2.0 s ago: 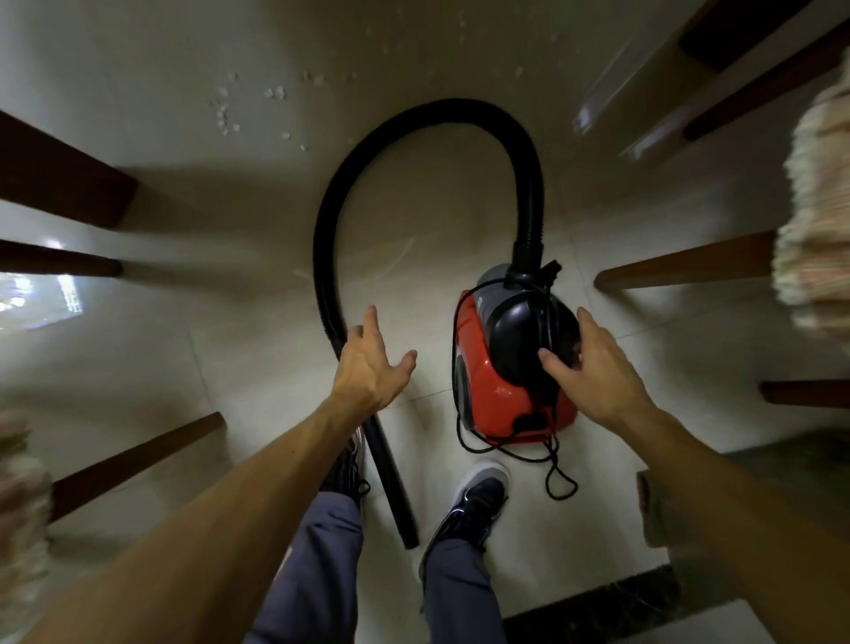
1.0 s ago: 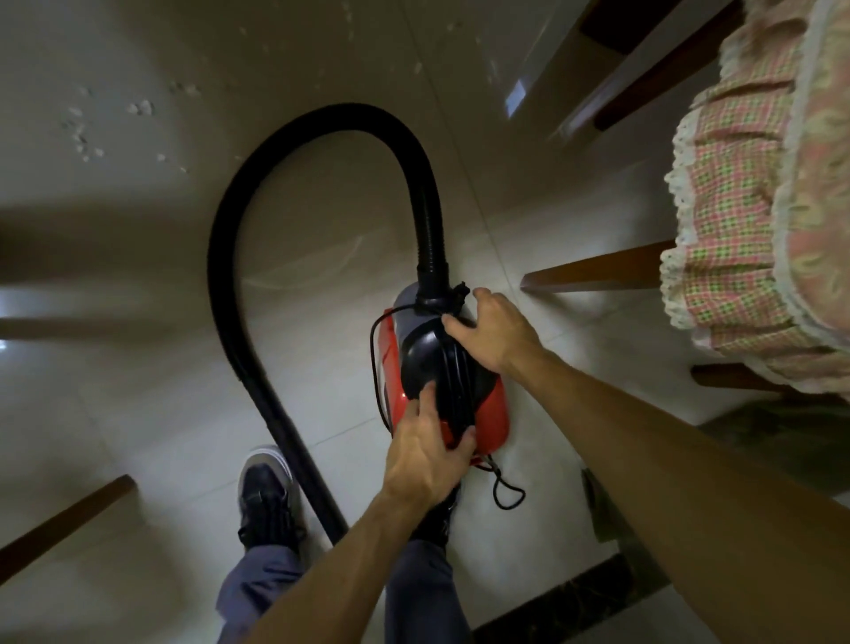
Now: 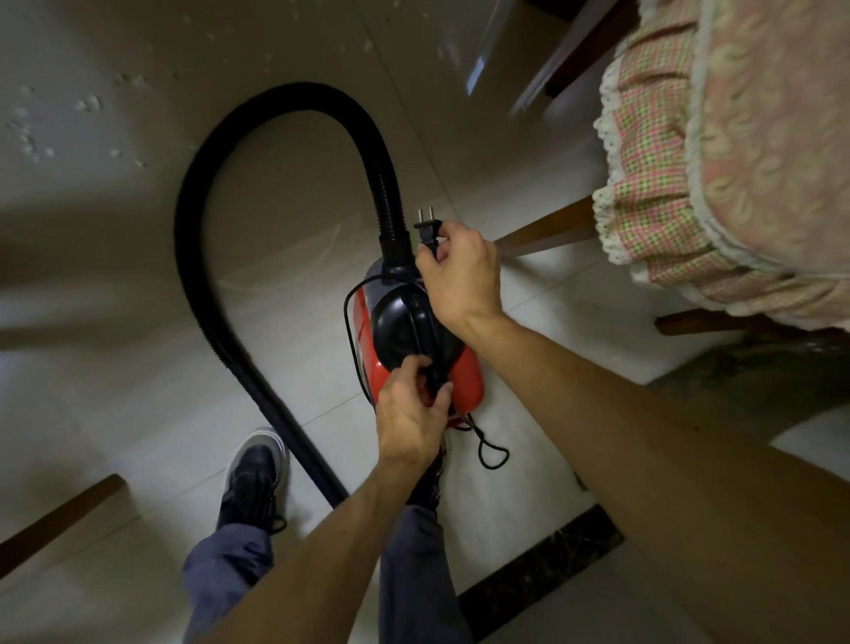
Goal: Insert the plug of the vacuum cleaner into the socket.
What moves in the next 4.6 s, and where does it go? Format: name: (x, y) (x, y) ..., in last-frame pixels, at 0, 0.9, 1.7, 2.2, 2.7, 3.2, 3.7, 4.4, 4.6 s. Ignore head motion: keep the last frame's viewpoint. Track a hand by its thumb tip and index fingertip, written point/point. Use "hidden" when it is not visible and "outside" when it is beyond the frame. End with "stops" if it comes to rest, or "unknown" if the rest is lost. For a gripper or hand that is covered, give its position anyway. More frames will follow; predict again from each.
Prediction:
black power plug with cord: (429, 231) (696, 519) outside outside outside outside outside outside outside
left hand: (448, 381)/(431, 357) (504, 615)/(522, 611) outside outside outside outside outside outside outside
right hand: (420, 242)/(423, 243) (681, 524)/(676, 525) outside outside outside outside outside outside outside

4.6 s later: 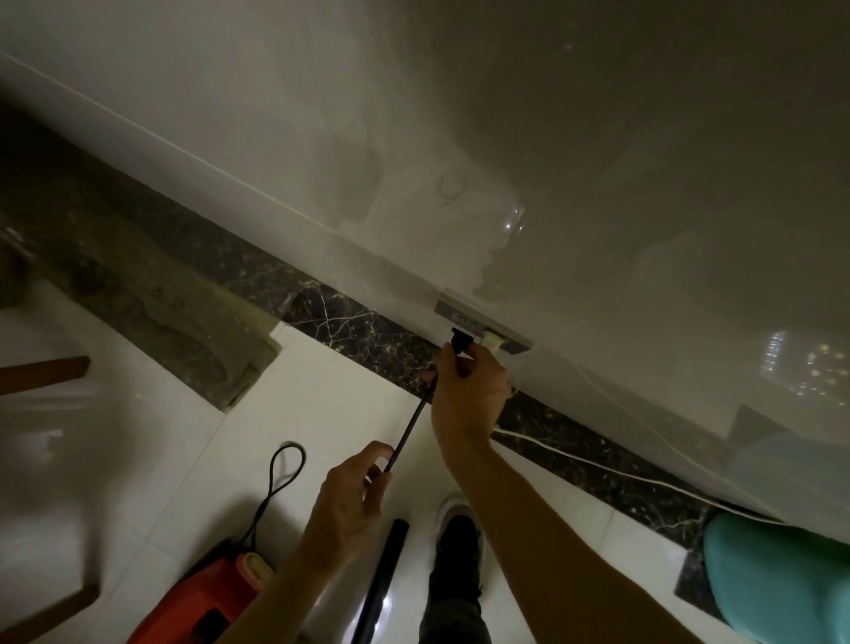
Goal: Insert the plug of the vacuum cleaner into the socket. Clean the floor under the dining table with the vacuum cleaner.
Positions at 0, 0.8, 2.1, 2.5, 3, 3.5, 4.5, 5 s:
black power plug with cord: (460, 341) (458, 340) (461, 333) (466, 322) (467, 319) (463, 326) (463, 326) hidden
left hand: (397, 466)/(399, 457) (389, 469)/(398, 460) (397, 462)/(405, 453) (396, 452)/(403, 445) (391, 453)/(399, 438) (263, 514)/(250, 434) outside outside
right hand: (445, 342)/(450, 343) (449, 343)/(441, 345) (455, 330)/(445, 340) (459, 324)/(455, 334) (453, 319)/(455, 331) (375, 473)/(412, 375) outside outside

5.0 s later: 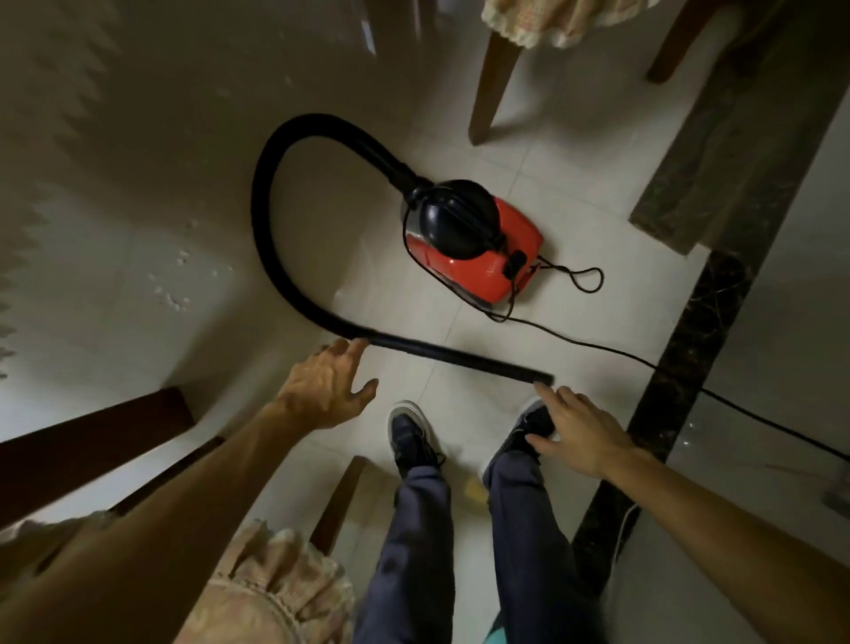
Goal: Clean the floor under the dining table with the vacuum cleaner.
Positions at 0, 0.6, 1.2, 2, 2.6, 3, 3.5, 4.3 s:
black vacuum wand with hose: (454, 356) (454, 356) (459, 359) (474, 287) (274, 204) (249, 275) (257, 302) (295, 283)
left hand: (380, 377)/(368, 330) (385, 356)/(381, 326) (393, 348)/(400, 328) (365, 359)/(370, 338) (337, 330)/(323, 308) (331, 331)/(303, 319) (344, 344)/(301, 320) (385, 312)/(332, 287)
right hand: (525, 430)/(536, 375) (491, 379)/(514, 357) (462, 348)/(460, 364) (426, 288)/(465, 278) (252, 230)/(256, 188) (242, 291)/(214, 249) (277, 323)/(247, 292) (458, 290)/(463, 287)

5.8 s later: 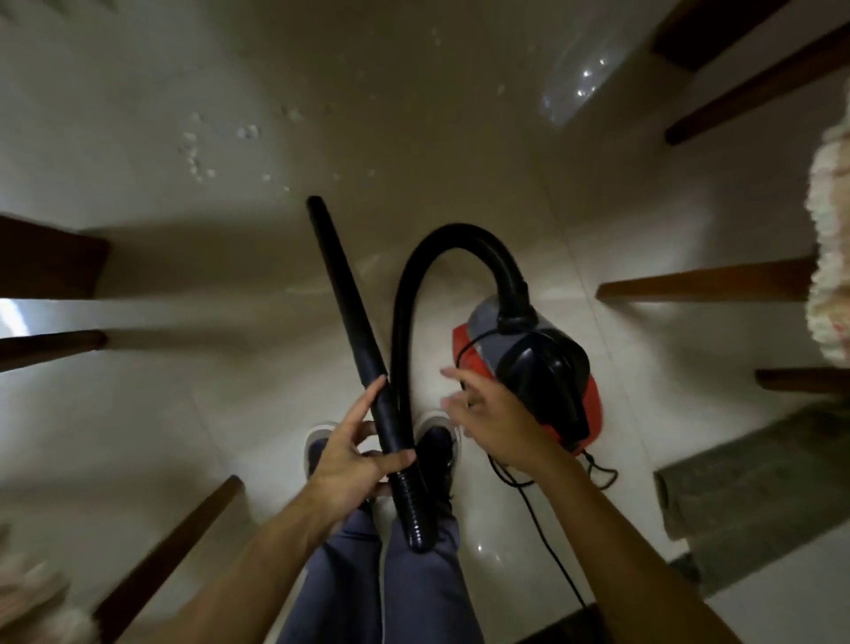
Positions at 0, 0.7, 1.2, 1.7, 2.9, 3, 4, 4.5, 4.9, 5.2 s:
black vacuum wand with hose: (360, 332) (319, 301) (367, 277) (350, 263) (224, 253) (215, 257) (185, 226) (177, 225) (198, 202) (208, 233)
left hand: (415, 461)/(392, 379) (348, 451)/(335, 363) (396, 400)/(377, 325) (387, 385)/(363, 315) (302, 341)/(257, 291) (292, 340)/(247, 294) (249, 298)/(199, 253) (236, 292)/(193, 248) (242, 276)/(212, 225) (250, 315)/(218, 264)
right hand: (441, 400)/(435, 373) (320, 345)/(310, 288) (369, 314)/(368, 267) (351, 303)/(350, 256) (248, 287)/(231, 249) (239, 288)/(222, 252) (206, 246)/(192, 212) (194, 242)/(182, 210) (210, 214)/(203, 180) (216, 243)/(210, 209)

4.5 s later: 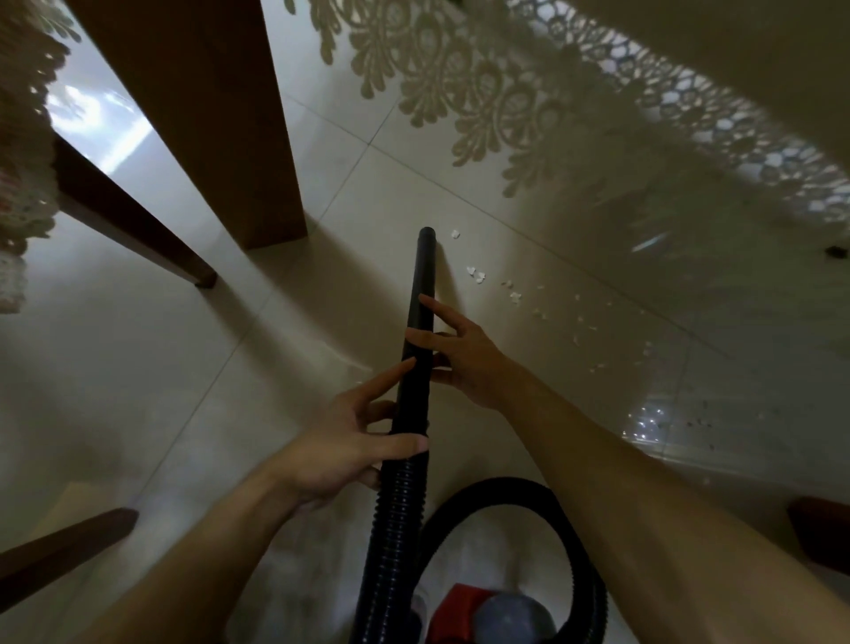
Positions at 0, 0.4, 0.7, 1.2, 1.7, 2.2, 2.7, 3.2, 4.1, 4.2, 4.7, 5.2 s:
black vacuum wand with hose: (420, 325) (451, 326) (431, 352) (443, 389) (475, 401) (464, 398) (398, 392) (376, 346) (516, 433) (523, 434) (519, 405) (571, 389)
left hand: (427, 448)/(418, 359) (444, 438)/(450, 359) (405, 470)/(420, 390) (408, 515)/(429, 435) (441, 526)/(461, 445) (426, 519)/(453, 440) (384, 524)/(397, 424) (357, 470)/(366, 377) (480, 566)/(501, 467) (488, 564)/(507, 469) (482, 525)/(498, 434) (539, 493)/(548, 413)
right hand: (407, 340)/(415, 302) (437, 331)/(449, 297) (415, 353)/(429, 317) (426, 389)/(446, 350) (457, 400)/(477, 366) (444, 398)/(466, 361) (387, 393)/(407, 353) (358, 341)/(381, 304) (492, 419)/(515, 387) (500, 421)/(523, 391) (494, 392)/(516, 362) (542, 382)/(562, 357)

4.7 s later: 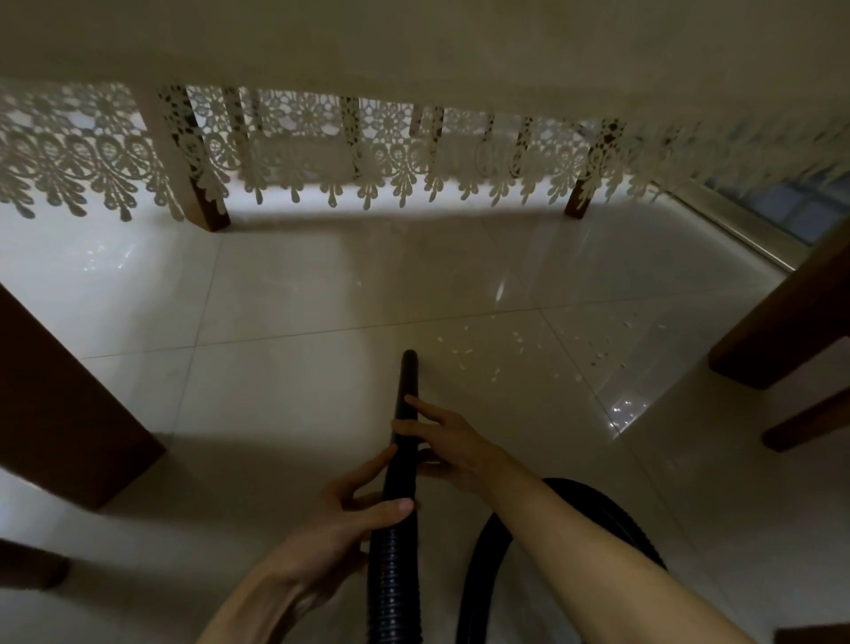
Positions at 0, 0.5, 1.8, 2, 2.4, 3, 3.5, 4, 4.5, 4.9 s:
black vacuum wand with hose: (406, 416) (445, 378) (473, 387) (480, 403) (498, 434) (506, 394) (481, 351) (496, 340) (522, 351) (525, 370)
left hand: (420, 524)/(405, 451) (463, 463)/(441, 408) (490, 470)/(472, 410) (493, 499)/(478, 430) (500, 538)/(492, 457) (522, 468)/(503, 413) (502, 422)/(484, 372) (506, 397)/(497, 354) (535, 410)/(522, 368) (535, 438)/(520, 391)
right hand: (388, 428)/(399, 398) (426, 394)/(435, 371) (453, 397)/(465, 377) (458, 414)/(471, 392) (471, 449)/(488, 421) (484, 404)/(497, 384) (460, 363)/(467, 348) (478, 349)/(486, 335) (503, 360)/(512, 345) (503, 380)/(515, 364)

